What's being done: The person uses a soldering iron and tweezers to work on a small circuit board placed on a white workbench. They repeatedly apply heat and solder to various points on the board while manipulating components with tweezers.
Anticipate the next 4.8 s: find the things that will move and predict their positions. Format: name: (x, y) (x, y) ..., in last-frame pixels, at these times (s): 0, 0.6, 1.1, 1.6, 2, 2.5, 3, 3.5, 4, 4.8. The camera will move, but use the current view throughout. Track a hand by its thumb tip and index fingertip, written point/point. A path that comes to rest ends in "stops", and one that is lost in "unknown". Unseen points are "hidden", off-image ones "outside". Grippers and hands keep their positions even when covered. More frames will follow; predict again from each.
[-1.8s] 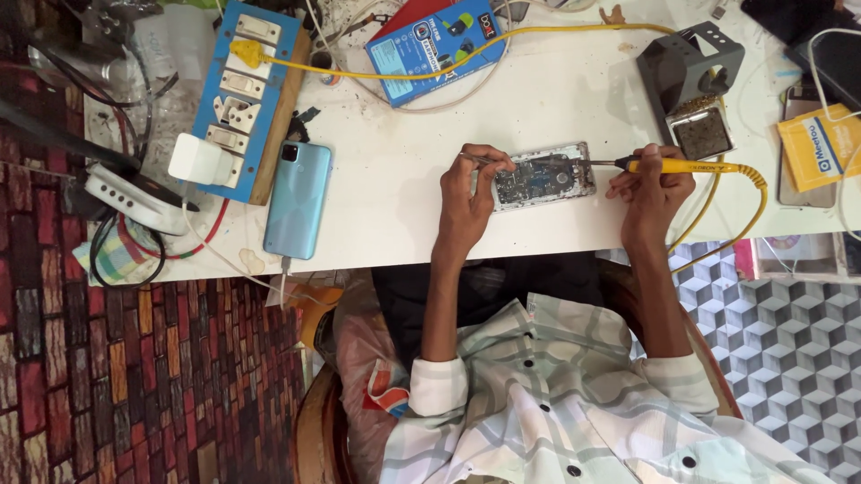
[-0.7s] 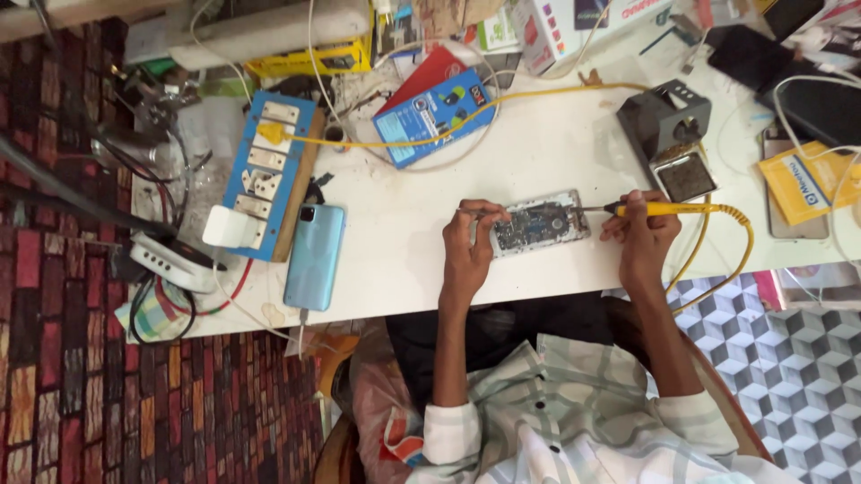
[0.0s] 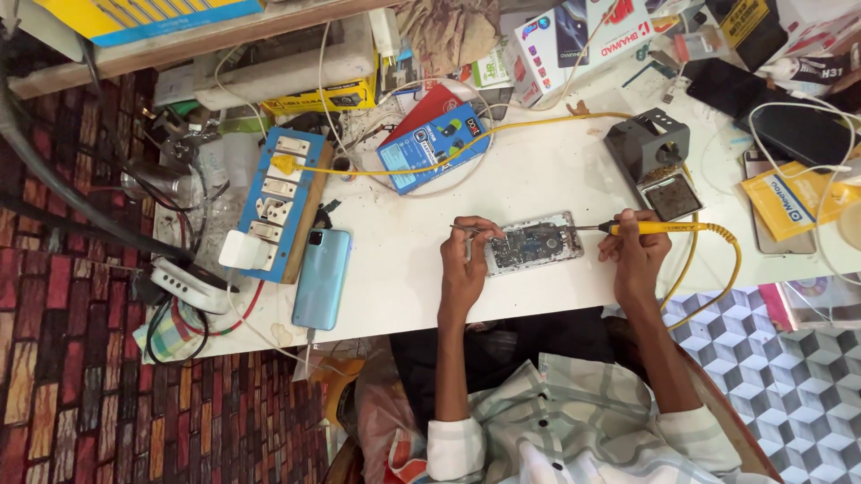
left hand: (486, 228)/(491, 228) (486, 225)/(486, 222) (484, 227)/(485, 216) (486, 216)/(486, 199) (484, 213)/(486, 203) (489, 217)/(491, 210) (490, 218)/(491, 216) (478, 217)/(483, 214) (482, 220)/(487, 219) (488, 227)/(489, 229)
right hand: (629, 211)/(617, 222) (634, 214)/(623, 223) (638, 222)/(632, 222) (633, 225)/(630, 226) (643, 215)/(636, 227) (649, 213)/(642, 221) (658, 213)/(653, 219) (661, 214)/(653, 227) (648, 221)/(650, 224) (632, 216)/(632, 224)

